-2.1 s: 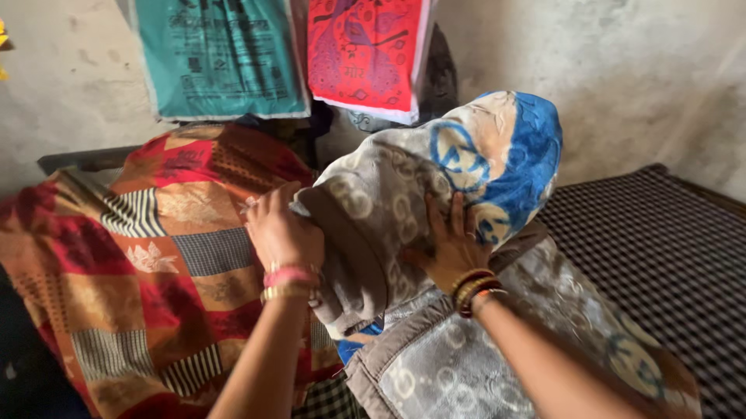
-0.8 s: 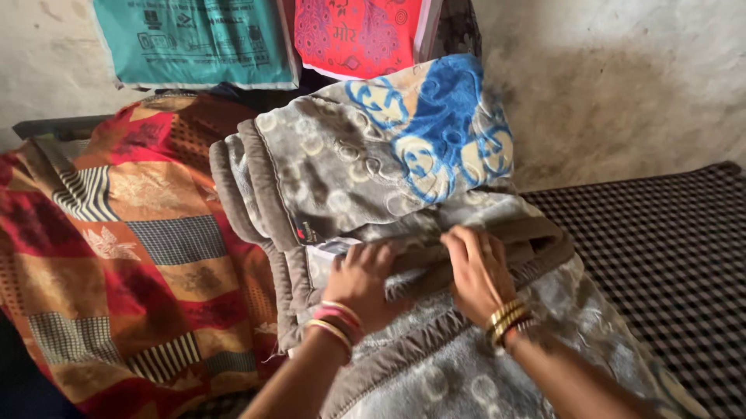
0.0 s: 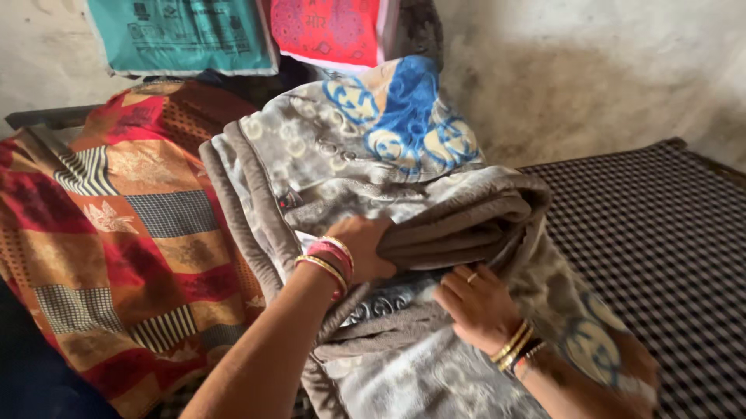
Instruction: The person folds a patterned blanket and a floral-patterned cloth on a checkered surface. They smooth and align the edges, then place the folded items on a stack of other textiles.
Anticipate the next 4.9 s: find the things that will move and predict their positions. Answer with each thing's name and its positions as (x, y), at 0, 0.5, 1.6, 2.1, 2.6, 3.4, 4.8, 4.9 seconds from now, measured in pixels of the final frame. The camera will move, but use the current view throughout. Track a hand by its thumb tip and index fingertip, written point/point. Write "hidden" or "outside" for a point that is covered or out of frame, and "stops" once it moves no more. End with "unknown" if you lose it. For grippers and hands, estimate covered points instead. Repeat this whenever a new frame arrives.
grey patterned fleece blanket: (408, 244) (434, 293) (435, 267) (411, 253) (407, 256) (427, 269) (463, 306) (493, 356)
left hand: (393, 271)/(386, 231) (436, 340)/(434, 277) (344, 212)/(306, 196) (332, 212)/(330, 193) (340, 230)/(332, 202) (421, 315)/(436, 291) (440, 270)/(405, 241) (458, 199)/(403, 171)
right hand: (454, 304)/(444, 296) (483, 334)/(490, 284) (476, 333)/(451, 305) (434, 329)/(420, 303) (421, 303)/(415, 302) (511, 392)/(495, 383) outside outside

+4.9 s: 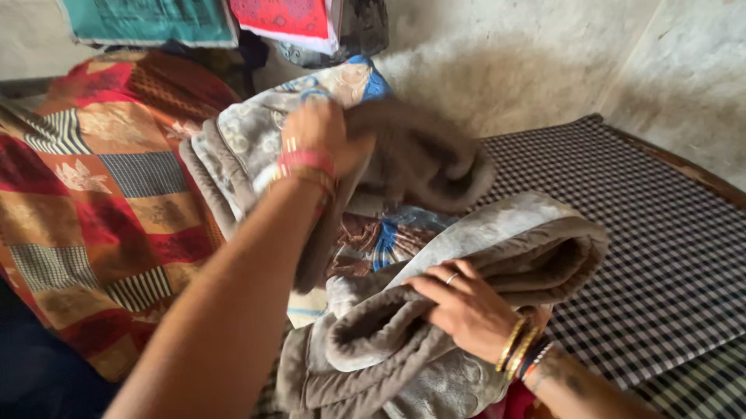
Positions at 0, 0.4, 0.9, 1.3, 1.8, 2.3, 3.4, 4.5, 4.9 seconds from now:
grey patterned fleece blanket: (402, 256) (384, 218) (389, 233) (377, 239) (380, 247) (401, 238) (411, 256) outside hidden
left hand: (375, 138)/(333, 118) (434, 264)/(413, 231) (420, 299)/(388, 240) (403, 302)/(361, 233) (408, 357)/(372, 258) (302, 287)/(320, 251) (435, 287)/(378, 233) outside unknown
right hand: (436, 320)/(444, 324) (446, 318)/(447, 308) (463, 310)/(455, 302) (436, 303)/(442, 243) (435, 283)/(412, 255) (509, 232)/(491, 182) (461, 291)/(513, 246) outside unknown

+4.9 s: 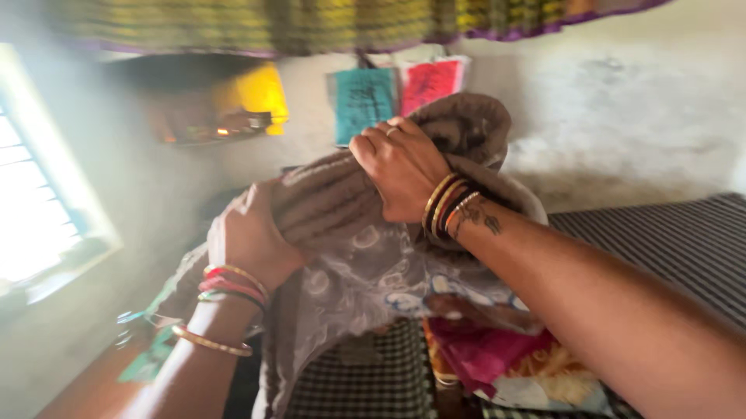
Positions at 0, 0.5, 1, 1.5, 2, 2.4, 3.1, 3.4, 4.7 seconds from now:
grey patterned fleece blanket: (356, 244) (239, 289) (165, 337) (228, 331) (414, 253) (527, 185) outside outside (516, 201)
left hand: (311, 243)/(277, 183) (154, 221)/(112, 165) outside (129, 280)/(106, 242) (368, 196)/(359, 142) (481, 111)/(480, 43) outside outside (485, 182)/(481, 149)
right hand: (389, 188)/(365, 154) (266, 168)/(227, 125) (216, 218)/(195, 171) (254, 222)/(233, 190) (463, 166)/(452, 131) (594, 89)/(592, 36) outside outside (522, 169)/(518, 155)

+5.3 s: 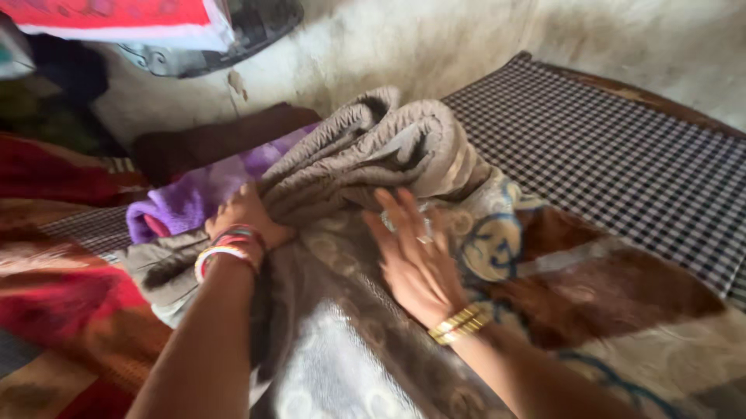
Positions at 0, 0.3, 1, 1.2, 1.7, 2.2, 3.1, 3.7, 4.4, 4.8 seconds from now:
grey patterned fleece blanket: (379, 285) (414, 302) (360, 287) (349, 279) (350, 274) (332, 254) (397, 324) outside hidden hidden
left hand: (295, 234)/(250, 185) (287, 251)/(231, 206) (281, 306)/(256, 208) (280, 296)/(260, 203) (267, 298)/(240, 220) (250, 254)/(212, 150) (278, 338)/(238, 292) outside outside outside
right hand: (385, 265)/(376, 215) (451, 341)/(447, 285) (381, 237)/(350, 174) (372, 213)/(320, 154) (355, 228)/(307, 194) (359, 159)/(323, 114) (359, 313)/(356, 275) outside unknown

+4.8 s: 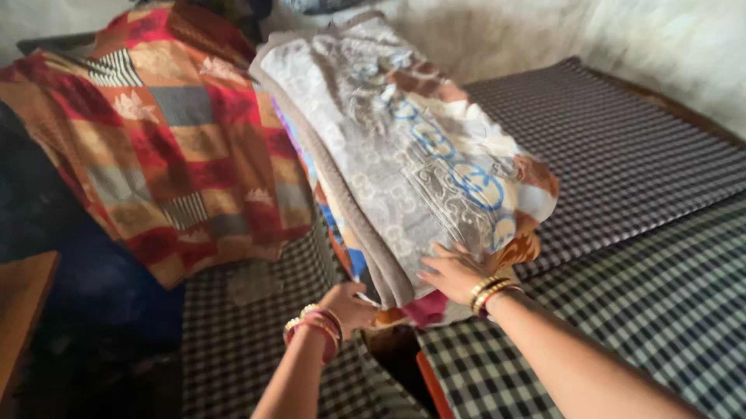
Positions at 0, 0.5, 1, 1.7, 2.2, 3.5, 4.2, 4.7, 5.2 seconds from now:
grey patterned fleece blanket: (402, 157) (404, 152) (429, 151) (430, 148) (357, 124) stops
left hand: (372, 276)/(360, 260) (412, 251)/(390, 212) (442, 223)/(416, 188) (429, 249)/(409, 206) (248, 353)/(158, 318) unknown
right hand: (418, 273)/(419, 253) (496, 219)/(515, 202) (531, 189)/(554, 185) (515, 205)/(523, 173) (306, 285)/(319, 209) unknown

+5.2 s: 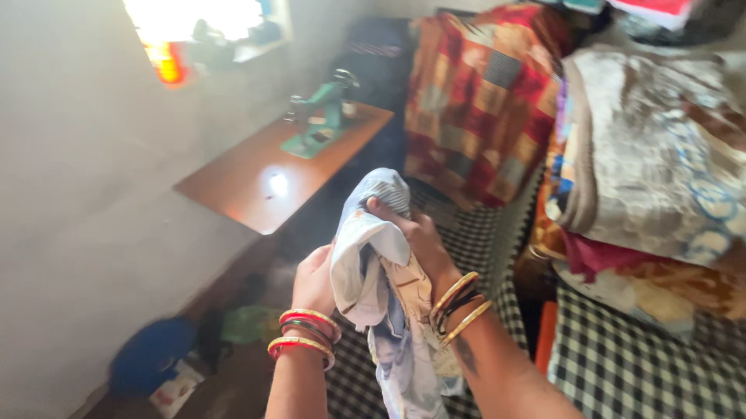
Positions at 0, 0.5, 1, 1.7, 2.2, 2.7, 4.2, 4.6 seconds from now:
pale floral cloth: (385, 274) (383, 251) (416, 200) (439, 172) (439, 182) (423, 223) (393, 210) (380, 179)
left hand: (340, 238)/(350, 244) (344, 192)/(352, 196) (404, 154)/(396, 152) (396, 104)/(405, 98) (416, 153)/(407, 183) (401, 133)/(398, 140) (423, 130)/(420, 124) (282, 65)/(277, 66)
right hand: (382, 206)/(374, 218) (425, 229)/(436, 209) (432, 186)/(426, 183) (467, 148)/(465, 112) (466, 143)/(458, 140) (441, 167)/(464, 138) (417, 145)/(413, 136) (451, 180)/(456, 186)

